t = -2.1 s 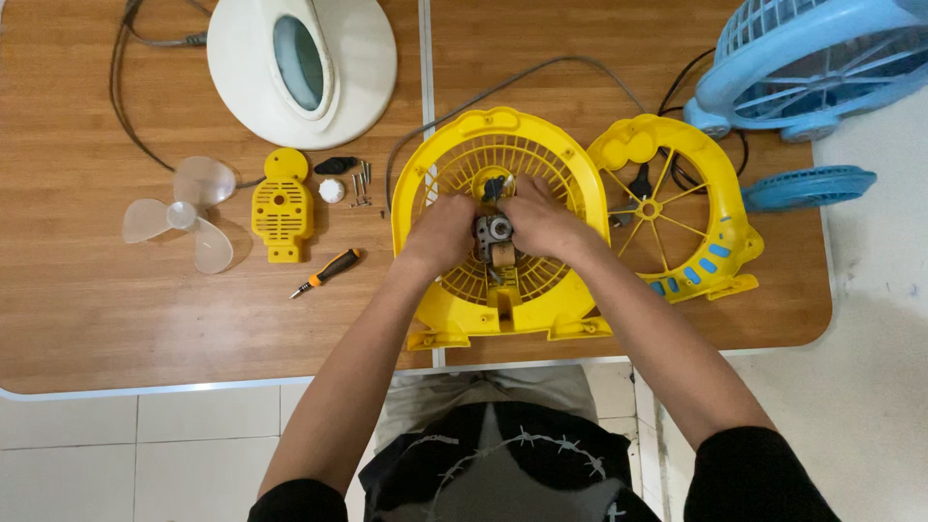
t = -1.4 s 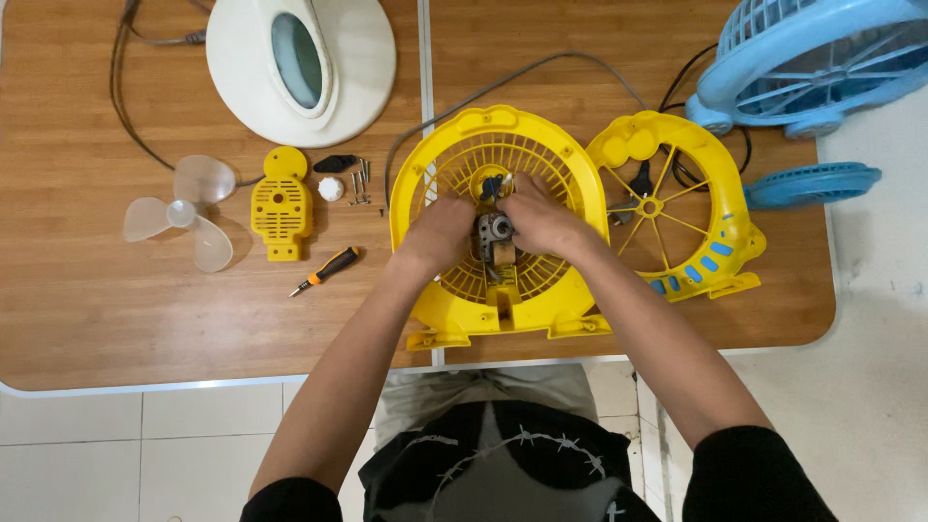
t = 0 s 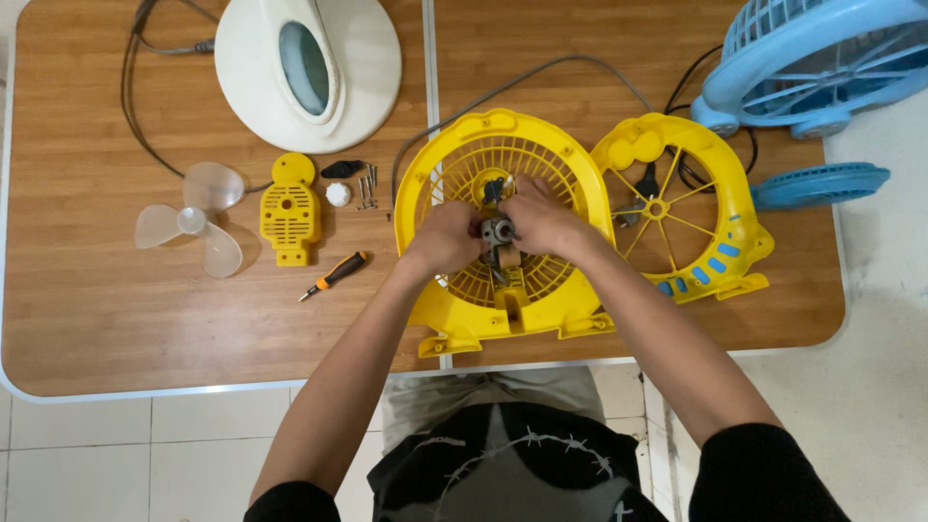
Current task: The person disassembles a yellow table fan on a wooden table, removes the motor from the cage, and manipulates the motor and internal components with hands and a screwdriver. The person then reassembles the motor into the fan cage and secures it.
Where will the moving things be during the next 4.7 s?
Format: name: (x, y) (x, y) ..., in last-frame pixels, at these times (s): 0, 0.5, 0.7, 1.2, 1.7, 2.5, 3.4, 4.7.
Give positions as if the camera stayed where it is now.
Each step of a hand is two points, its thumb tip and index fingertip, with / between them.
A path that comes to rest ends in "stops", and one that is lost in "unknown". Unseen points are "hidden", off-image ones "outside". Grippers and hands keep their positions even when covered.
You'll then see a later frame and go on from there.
yellow fan cage housing: (503, 229) (505, 222) (500, 221) (501, 223) (501, 223) (500, 225) (504, 209) (506, 208)
metal fan motor: (502, 242) (507, 237) (503, 236) (505, 236) (504, 236) (502, 240) (504, 222) (505, 221)
left hand: (484, 245)/(477, 235) (486, 241)/(486, 226) (483, 242)/(480, 223) (494, 229)/(489, 217) (494, 241)/(490, 216) (490, 242)/(498, 212) (495, 218)/(506, 194) (502, 233)/(495, 196)
right hand: (520, 242)/(504, 218) (518, 246)/(515, 218) (517, 234)/(512, 217) (514, 234)/(511, 219) (510, 231)/(508, 219) (510, 232)/(508, 223) (511, 214)/(505, 204) (509, 205)/(506, 200)

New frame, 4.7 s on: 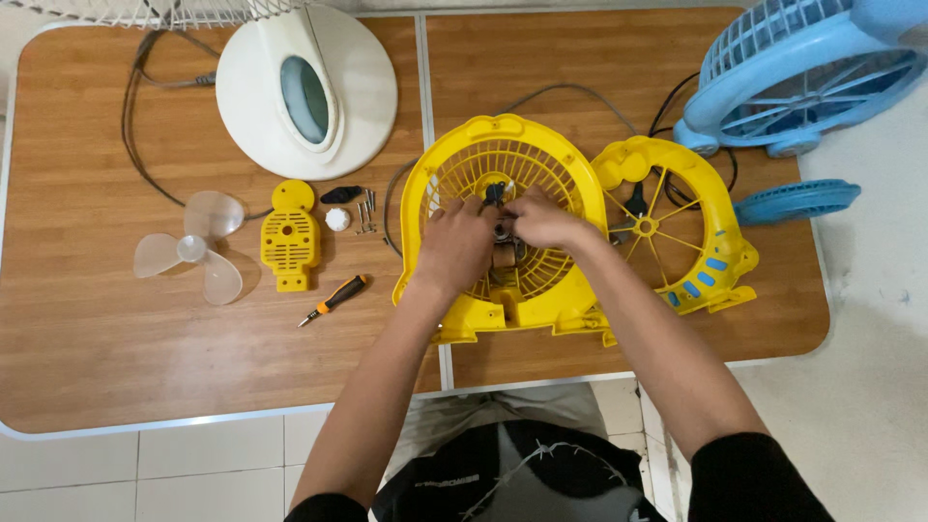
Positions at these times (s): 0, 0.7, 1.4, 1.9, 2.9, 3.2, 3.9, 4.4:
black motor bracket: (341, 194) (341, 194) (341, 194) (345, 195) (414, 173) (492, 191) (506, 228) (506, 230)
left hand: (501, 253)/(493, 218) (487, 242)/(488, 222) (469, 216)/(469, 203) (345, 210)/(340, 190) (409, 187)/(402, 161) (477, 196)/(479, 178) (496, 237)/(503, 221) (494, 244)/(498, 223)
right hand: (506, 225)/(503, 219) (514, 222)/(508, 222) (469, 182)/(458, 172) (387, 191)/(377, 187) (430, 168)/(427, 153) (512, 179)/(509, 171) (528, 223)/(524, 215) (528, 224)/(522, 218)

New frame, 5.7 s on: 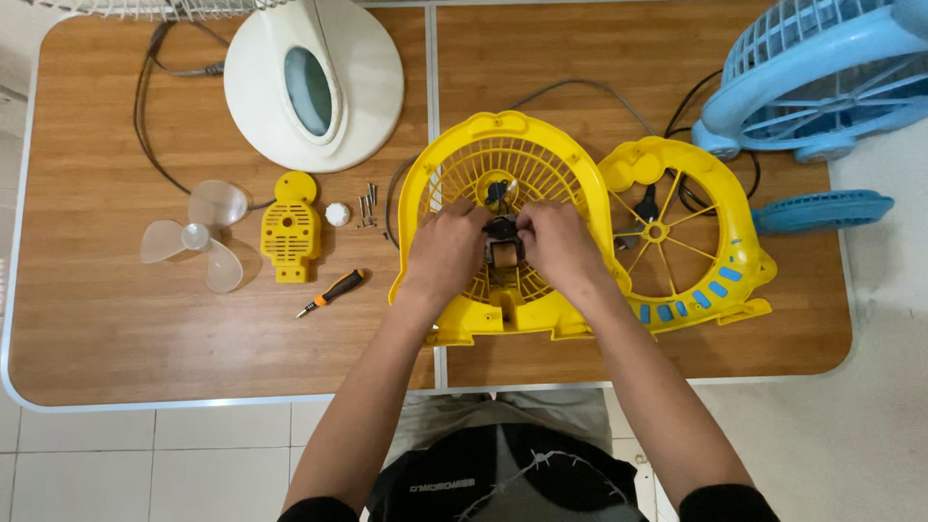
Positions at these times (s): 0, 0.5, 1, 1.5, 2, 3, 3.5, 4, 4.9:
yellow fan cage housing: (505, 228) (503, 231) (502, 235) (502, 240) (501, 242) stops
metal fan motor: (503, 244) (502, 247) (502, 250) (499, 254) stops
black motor bracket: (502, 228) (501, 229) (500, 234) stops
left hand: (478, 237)/(487, 223) (473, 237)/(475, 222) (476, 249)/(474, 232) (471, 253)/(471, 234) (478, 259)/(476, 231) (478, 269)/(472, 248) (465, 257)/(475, 245) (483, 252)/(477, 236) (482, 246)/(473, 242)
right hand: (524, 234)/(521, 226) (521, 237)/(512, 214) (513, 240)/(510, 235) (519, 244)/(521, 239) (519, 248)/(505, 223) (520, 261)/(510, 238) (521, 249)/(505, 236) (523, 251)/(512, 243) (519, 242)/(511, 241)

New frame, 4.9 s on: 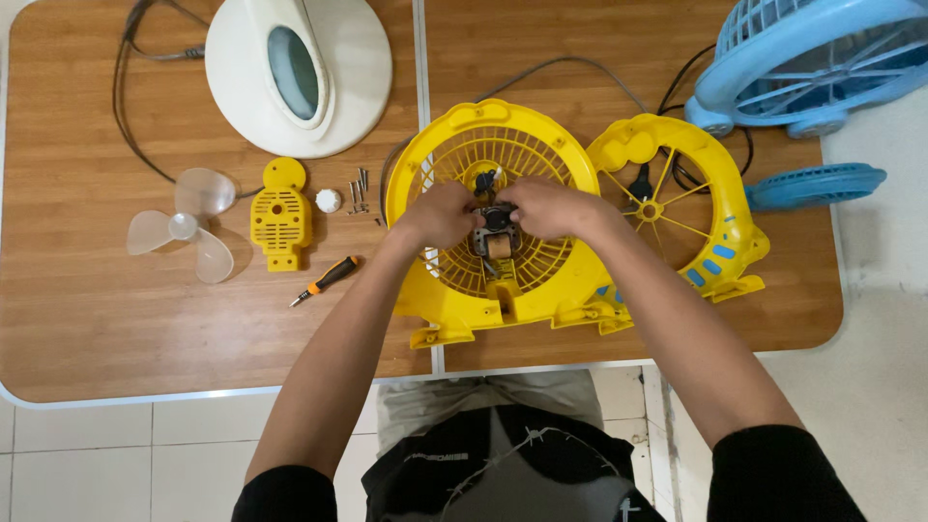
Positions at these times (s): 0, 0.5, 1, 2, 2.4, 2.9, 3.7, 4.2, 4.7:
long metal screw: (354, 194) (354, 194) (354, 194) hidden hidden (360, 164) (479, 210) hidden hidden
left hand: (479, 223)/(470, 220) (480, 222)/(489, 203) (473, 207)/(485, 189) (335, 188)/(334, 186) (337, 191)/(333, 192) (362, 157)/(355, 136) (479, 214)/(482, 205) (483, 218)/(491, 212) (481, 220)/(488, 217)
right hand: (516, 219)/(507, 218) (514, 219)/(501, 215) (525, 197)/(499, 184) (369, 182)/(369, 184) (362, 176)/(358, 176) (376, 181)/(371, 156) (485, 216)/(489, 193) (494, 228)/(492, 210) (492, 225)/(494, 212)

